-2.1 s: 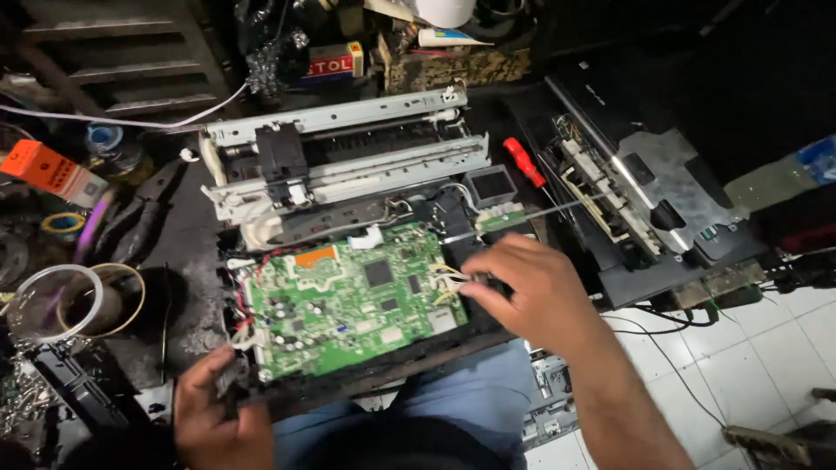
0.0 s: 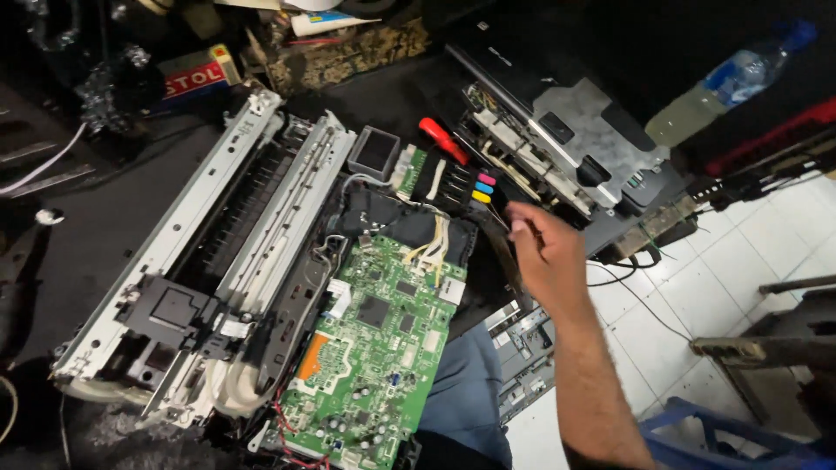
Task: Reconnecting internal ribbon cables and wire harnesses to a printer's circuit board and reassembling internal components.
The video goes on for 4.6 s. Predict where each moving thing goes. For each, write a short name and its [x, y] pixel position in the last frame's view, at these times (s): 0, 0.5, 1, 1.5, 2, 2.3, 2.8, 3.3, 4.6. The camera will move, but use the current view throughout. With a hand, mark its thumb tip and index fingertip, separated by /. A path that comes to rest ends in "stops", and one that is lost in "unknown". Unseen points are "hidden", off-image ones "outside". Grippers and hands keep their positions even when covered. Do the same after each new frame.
open printer chassis with green circuit board: hidden [309, 283] [318, 284] [311, 284] [317, 285] [313, 286] [314, 287] [318, 287] [293, 303]
metal tweezers: hidden hidden [535, 245] [490, 195] [447, 149] [447, 147] hidden hidden [402, 260]
right hand: [514, 225]/[505, 202] [498, 217]/[497, 191] [537, 246]/[538, 204] [502, 159]/[490, 134] [443, 154]/[429, 156] [456, 152]/[447, 165] [443, 210]/[425, 236] [400, 276]/[389, 295] [417, 267]/[397, 255]

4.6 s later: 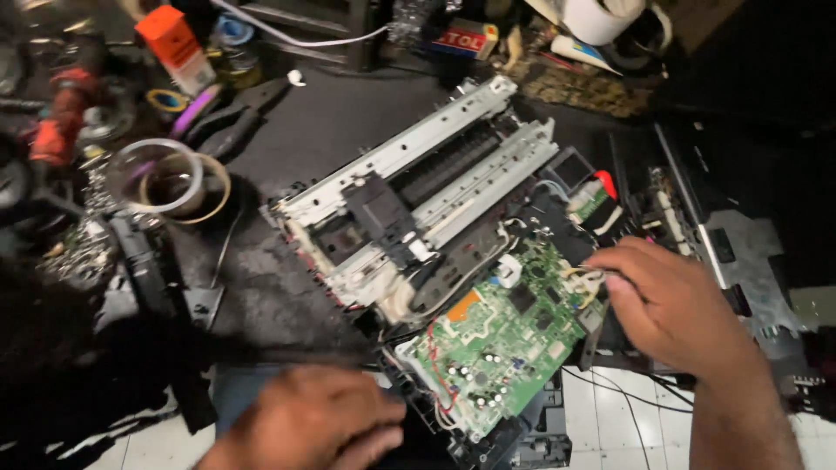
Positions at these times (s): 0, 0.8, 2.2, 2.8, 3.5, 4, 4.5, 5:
open printer chassis with green circuit board: [457, 255] [441, 266] stops
metal tweezers: [594, 270] [396, 245] hidden hidden [389, 241] [402, 225] [400, 223] [397, 230]
left hand: [396, 430]/[394, 414] [349, 213]/[364, 197] [360, 190]/[365, 186] [359, 189]/[362, 178] [377, 201]/[370, 199] [370, 226]/[377, 199] [364, 223]/[381, 200] [377, 264]/[382, 212]
right hand: [612, 282]/[587, 264] [413, 241]/[421, 252] [408, 248]/[407, 244] [421, 254]/[406, 244] [405, 243]/[405, 245] [402, 234]/[404, 242] stops

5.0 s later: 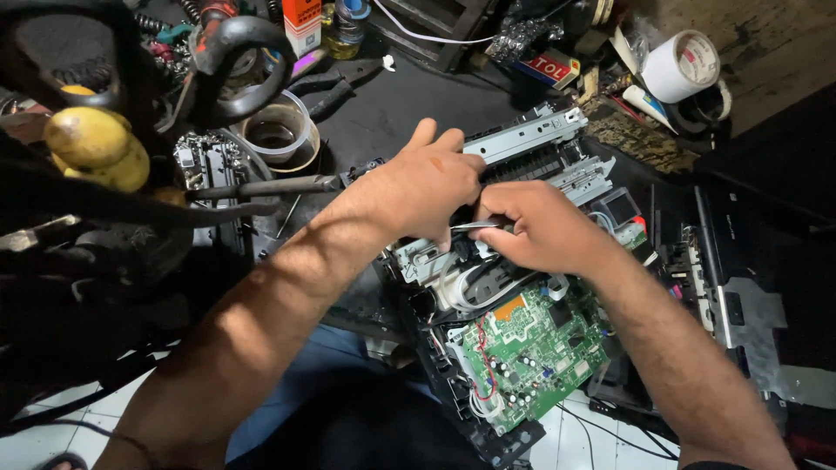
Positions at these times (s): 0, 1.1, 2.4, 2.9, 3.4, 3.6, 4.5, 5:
metal tweezers: [479, 226] [506, 256] [505, 254] [511, 254] [503, 232] [505, 236] [543, 244] [511, 245]
left hand: [442, 253]/[456, 207] [437, 238]/[466, 208] [444, 235]/[465, 207] [448, 235]/[475, 212] [450, 237]/[475, 208] [449, 236]/[475, 206] [454, 241]/[478, 205] [441, 227]/[482, 208]
right hand: [479, 230]/[488, 236] [520, 246]/[503, 265] [503, 251]/[497, 261] [505, 251]/[500, 260] [504, 244]/[501, 239] [502, 245]/[496, 253] [539, 241]/[520, 241] [516, 252]/[516, 257]

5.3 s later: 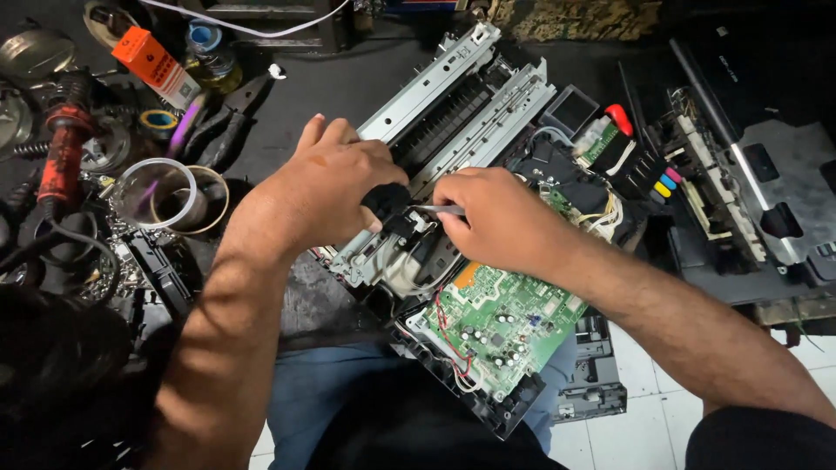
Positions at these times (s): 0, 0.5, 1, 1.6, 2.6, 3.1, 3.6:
metal tweezers: [440, 209] [441, 208] [436, 203] [412, 200] [423, 205] [455, 216] [431, 199]
left hand: [373, 217]/[404, 187] [372, 217]/[401, 192] [375, 227]/[405, 183] [386, 230]/[397, 181] stops
right hand: [443, 216]/[446, 221] [447, 214]/[450, 225] [437, 215]/[442, 228] [423, 212]/[424, 224] [431, 210]/[423, 210] [460, 222]/[446, 203] [434, 204]/[425, 198]

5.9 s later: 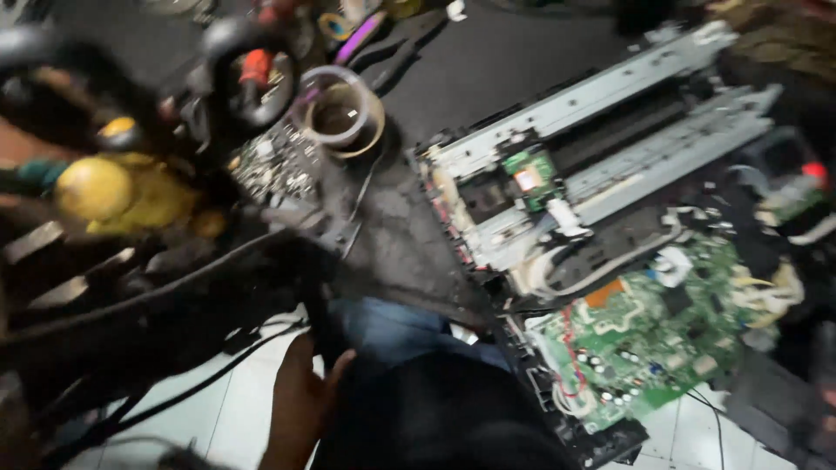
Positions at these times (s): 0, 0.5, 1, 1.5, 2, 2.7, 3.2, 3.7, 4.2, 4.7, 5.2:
metal tweezers: hidden [815, 441] outside hidden hidden [795, 284] [803, 359] [675, 348] [653, 345] stops
square black carriage cover: hidden [738, 419] [807, 464] outside outside [732, 253] [732, 244] stops
long black plastic rail: [320, 307] [341, 241] [354, 179] [354, 222] [369, 182] [389, 178] [393, 191] [405, 188] [409, 180] stops
left hand: [349, 357]/[325, 338] [364, 325]/[320, 275] [374, 253]/[348, 202] [394, 312]/[377, 268] [391, 260]/[363, 201] [402, 266]/[375, 210] [405, 272]/[377, 210] [425, 272]/[398, 216] [421, 271]/[408, 228] [498, 242]/[507, 208] [526, 237]/[573, 211]

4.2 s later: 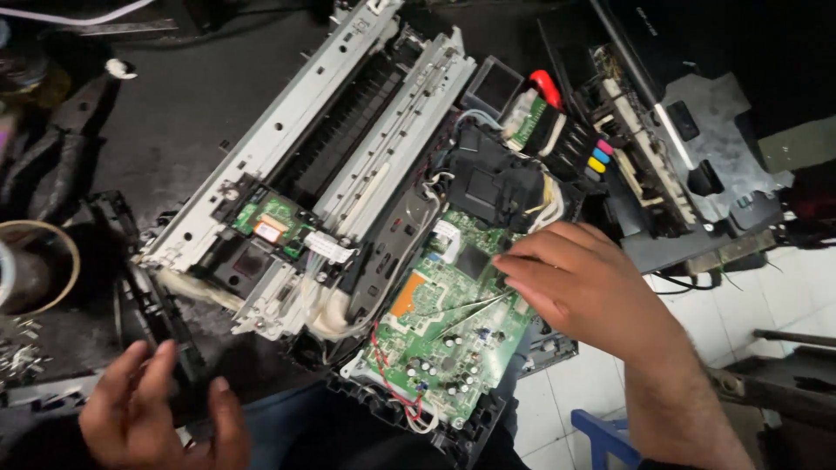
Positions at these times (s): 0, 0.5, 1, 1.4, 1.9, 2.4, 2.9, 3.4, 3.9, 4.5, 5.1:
left hand: [214, 379]/[165, 349] [226, 339]/[210, 301] [269, 306]/[299, 255] [291, 317]/[307, 273] [309, 308]/[307, 265] [313, 314]/[312, 264] [313, 315]/[313, 264] [311, 316]/[315, 270] [272, 371]/[255, 290] [232, 382]/[167, 375] [210, 383]/[164, 415]
right hand: [511, 278]/[500, 268] [531, 278]/[531, 273] [404, 236]/[395, 242] [347, 216]/[351, 238] [329, 226]/[335, 239] [324, 230]/[335, 249] [355, 242]/[327, 223] [364, 262]/[328, 239] [513, 273]/[479, 215] [609, 314]/[583, 260] [606, 366]/[585, 319]

